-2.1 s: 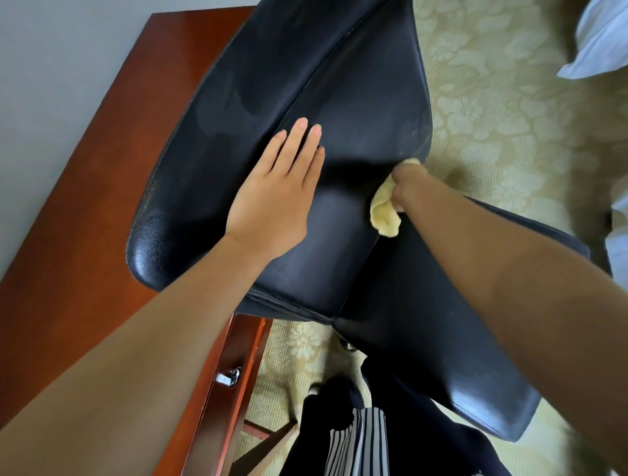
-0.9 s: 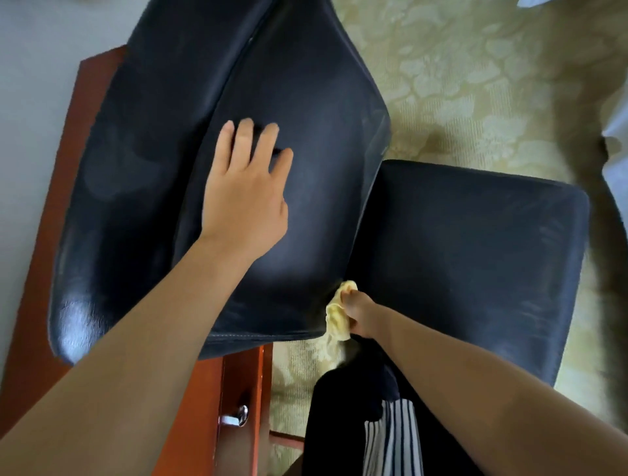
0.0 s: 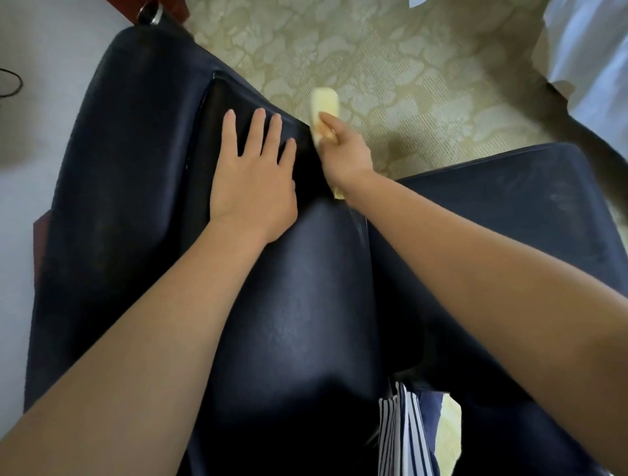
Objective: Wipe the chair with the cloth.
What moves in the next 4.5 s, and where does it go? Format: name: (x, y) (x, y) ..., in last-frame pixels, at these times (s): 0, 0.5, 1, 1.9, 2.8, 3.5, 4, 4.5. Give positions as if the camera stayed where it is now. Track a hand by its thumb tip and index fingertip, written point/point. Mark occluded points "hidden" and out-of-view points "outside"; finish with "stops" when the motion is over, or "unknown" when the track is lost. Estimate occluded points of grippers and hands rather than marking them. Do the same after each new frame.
yellow cloth: (324, 110) (374, 261) (385, 316) (340, 187) (370, 207) (281, 112) (347, 165) (347, 152)
black leather swivel chair: (314, 285) (319, 283) (313, 282) (307, 280) (301, 280) (310, 273) stops
left hand: (298, 175)/(292, 125) (293, 174)/(291, 124) (295, 175)/(290, 126) (299, 165)/(288, 113) (295, 170)/(288, 119) stops
right hand: (323, 142)/(319, 115) (371, 261)/(375, 248) (378, 284)/(368, 293) (339, 227)/(337, 198) (365, 184)/(357, 187) (278, 109)/(263, 88) (346, 144)/(343, 139) (347, 155)/(346, 145)

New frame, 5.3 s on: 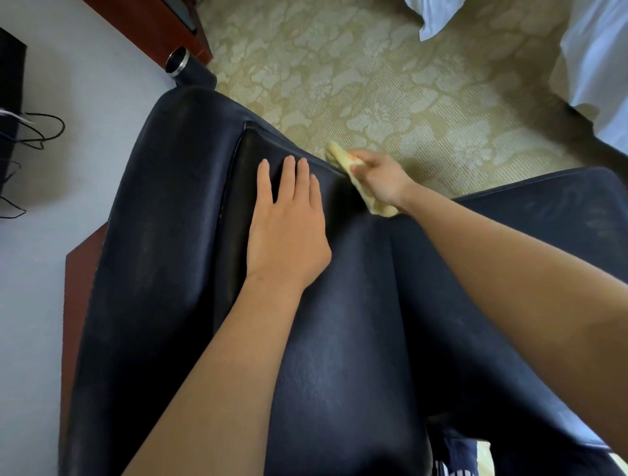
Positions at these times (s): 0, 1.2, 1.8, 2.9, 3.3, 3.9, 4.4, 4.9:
yellow cloth: (357, 179) (406, 316) (369, 201) (363, 204) (275, 157) (233, 325) (238, 150) (221, 179)
black leather swivel chair: (343, 314) (346, 318) (344, 327) (370, 371) (370, 371) (369, 395) (358, 354) (356, 355)
left hand: (322, 214)/(313, 160) (320, 213)/(311, 161) (318, 211)/(309, 160) (223, 350)/(157, 269) outside/(4, 415) (83, 475)/(33, 418) (84, 472)/(31, 417) (82, 463)/(37, 414)
right hand: (347, 160)/(340, 160) (399, 297)/(391, 305) (362, 232)/(365, 201) (337, 212)/(349, 190) (256, 206)/(256, 160) (285, 350)/(243, 335) (289, 176)/(258, 154) (271, 217)/(247, 206)

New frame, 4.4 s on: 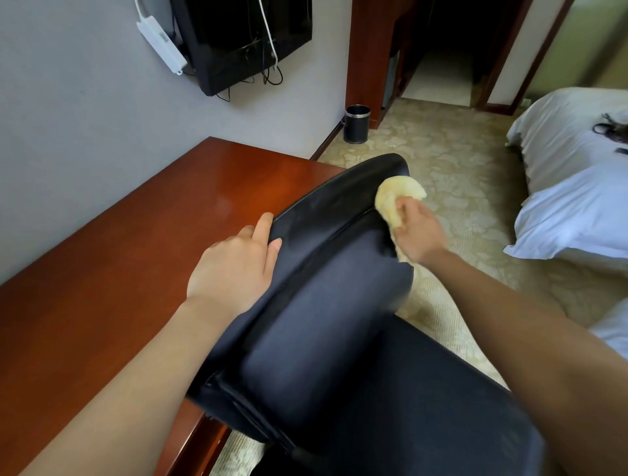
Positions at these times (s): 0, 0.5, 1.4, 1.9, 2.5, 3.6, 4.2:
yellow cloth: (394, 198) (383, 201) (327, 247) (402, 197) (361, 215) (232, 380) (279, 466)
black leather swivel chair: (348, 329) (346, 329) (343, 339) (347, 328) (352, 329) (341, 385) (334, 419)
left hand: (275, 233)/(267, 200) (273, 230)/(266, 201) (273, 232)/(265, 205) (273, 231)/(266, 204) (271, 231)/(263, 206) (183, 349)/(188, 298) (186, 371)/(184, 312)
right hand: (402, 228)/(398, 208) (380, 234)/(381, 220) (350, 272)/(334, 261) (415, 216)/(410, 203) (372, 240)/(361, 229) (249, 420)/(228, 402) (280, 459)/(303, 439)

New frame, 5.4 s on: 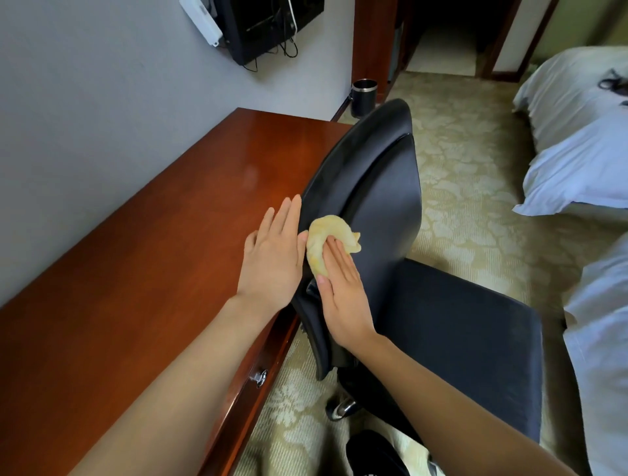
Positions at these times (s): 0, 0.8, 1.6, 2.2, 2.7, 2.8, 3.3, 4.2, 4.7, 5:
yellow cloth: (327, 238) (375, 140) (349, 281) (472, 438) outside outside outside outside outside outside
black leather swivel chair: (388, 275) (385, 259) (408, 338) outside outside outside outside outside outside outside
left hand: (304, 231)/(295, 194) (307, 227)/(292, 187) (316, 280)/(302, 232) outside/(425, 410) outside outside outside outside outside outside
right hand: (322, 272)/(326, 238) (367, 146)/(372, 126) (342, 301)/(346, 265) (450, 415)/(433, 388) outside outside outside outside outside outside

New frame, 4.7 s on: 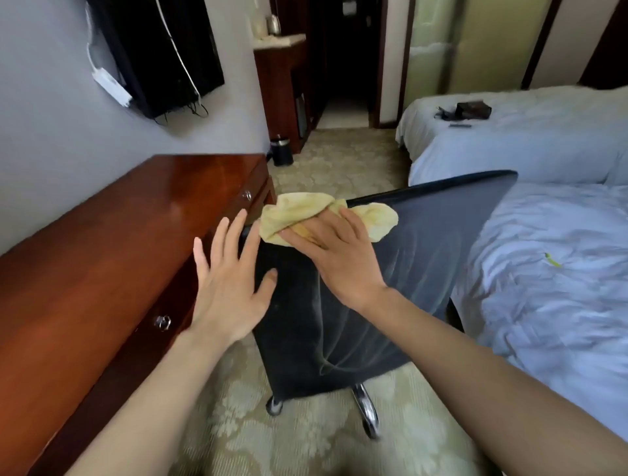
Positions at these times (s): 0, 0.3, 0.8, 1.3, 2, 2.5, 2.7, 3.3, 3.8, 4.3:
yellow cloth: (316, 213) (320, 211) (350, 216) (446, 202) (264, 275) (280, 242) (243, 236) (284, 327) (286, 272) (242, 303)
black leather swivel chair: (378, 285) (372, 312) (371, 301) (378, 292) (360, 301) (348, 317) (340, 320) (342, 321) (345, 314) (333, 298)
left hand: (274, 262)/(257, 214) (282, 252)/(260, 216) (294, 258)/(266, 216) (284, 261)/(281, 217) (268, 312)/(238, 297) (264, 329)/(237, 308) (263, 336)/(239, 313) (256, 354)/(237, 330) (265, 349)/(235, 329) (272, 352)/(245, 331)
right hand: (312, 242)/(285, 218) (313, 239)/(286, 223) (353, 236)/(335, 217) (417, 218)/(424, 182) (272, 293)/(248, 290) (294, 254)/(267, 242) (255, 253)/(231, 228) (308, 333)/(275, 332) (301, 277)/(279, 271) (255, 309)/(226, 305)

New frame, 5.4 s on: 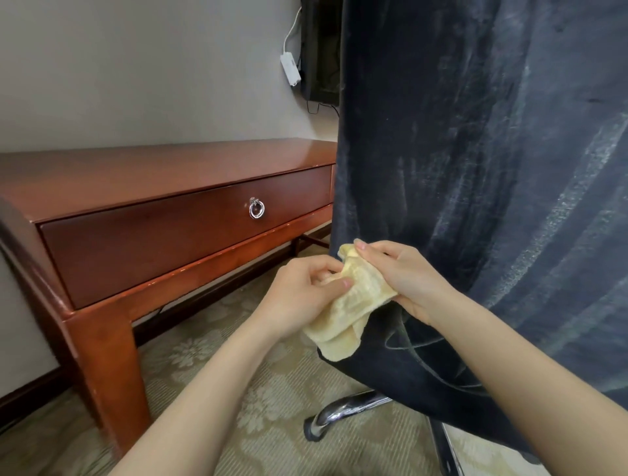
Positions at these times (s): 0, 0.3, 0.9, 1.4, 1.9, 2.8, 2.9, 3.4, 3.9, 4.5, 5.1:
yellow cloth: (349, 302) (316, 285) (332, 265) (404, 267) (434, 257) (501, 60) (482, 128) (449, 122) (414, 116) (427, 235) (404, 66)
black leather swivel chair: (481, 221) (481, 221) (481, 221) (481, 221) (481, 221) (536, 192) (539, 198) (533, 188) (527, 177) (521, 191) (513, 192)
left hand: (348, 275)/(354, 272) (287, 238)/(299, 239) (308, 239)/(314, 208) (364, 224)/(385, 222) (423, 212)/(449, 211) (365, 219)/(345, 180) (364, 224)/(341, 180) unknown
right hand: (350, 242)/(346, 255) (310, 259)/(305, 265) (351, 236)/(337, 216) (413, 239)/(408, 216) (437, 243)/(454, 193) (448, 80)/(427, 54) (432, 133)/(402, 123) unknown

